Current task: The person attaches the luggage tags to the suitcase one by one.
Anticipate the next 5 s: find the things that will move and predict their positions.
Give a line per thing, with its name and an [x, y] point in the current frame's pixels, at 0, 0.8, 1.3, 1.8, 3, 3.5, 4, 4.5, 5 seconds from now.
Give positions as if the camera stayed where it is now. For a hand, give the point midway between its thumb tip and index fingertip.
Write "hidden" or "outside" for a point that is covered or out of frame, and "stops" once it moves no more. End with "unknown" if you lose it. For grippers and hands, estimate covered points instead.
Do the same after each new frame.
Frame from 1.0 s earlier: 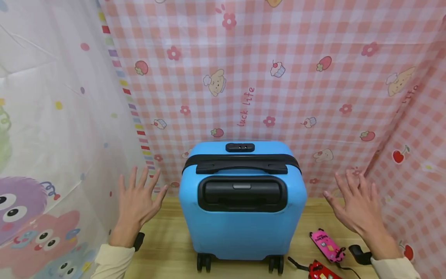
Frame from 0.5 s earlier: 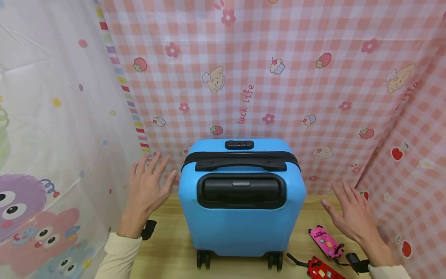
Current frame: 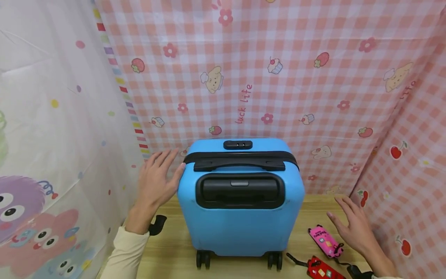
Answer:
pink luggage tag with black strap: [325, 241] [325, 241] [325, 241] [325, 241] [327, 237] [321, 225] [316, 218] [313, 221] [313, 226]
left hand: [182, 157] [206, 157] [209, 158] [208, 159] unknown
right hand: [325, 201] [337, 221] [332, 233] [331, 239] [331, 233] [328, 220] [326, 210] [322, 209] [322, 213]

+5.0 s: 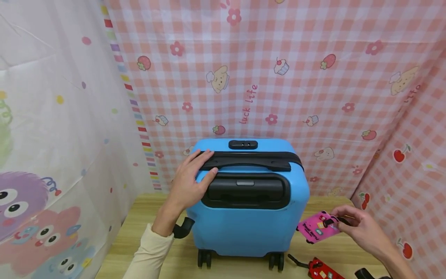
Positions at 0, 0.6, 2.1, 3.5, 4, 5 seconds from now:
pink luggage tag with black strap: [318, 227] [311, 232] [253, 209] [241, 208] stops
right hand: [326, 215] [322, 207] [249, 186] [236, 178] [233, 178] [235, 175]

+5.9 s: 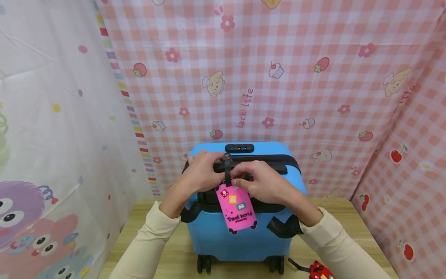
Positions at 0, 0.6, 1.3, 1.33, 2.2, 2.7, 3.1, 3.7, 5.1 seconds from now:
pink luggage tag with black strap: [236, 207] [233, 208] [232, 205] [233, 204] [226, 207] [224, 205] [224, 205] [227, 202] [227, 195]
left hand: [229, 167] [231, 165] [231, 164] [231, 164] [229, 167] [230, 163] [230, 159] [226, 153] [222, 152]
right hand: [229, 180] [234, 188] [227, 187] [227, 186] [223, 186] [225, 185] [226, 186] [223, 177] [226, 170]

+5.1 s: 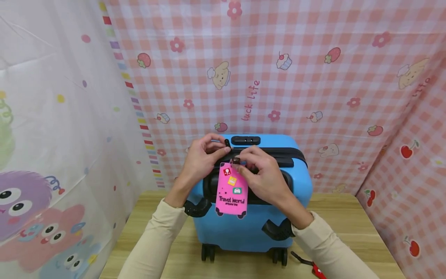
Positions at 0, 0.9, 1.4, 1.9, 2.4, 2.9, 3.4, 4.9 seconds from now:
right hand: [232, 164] [227, 156] stops

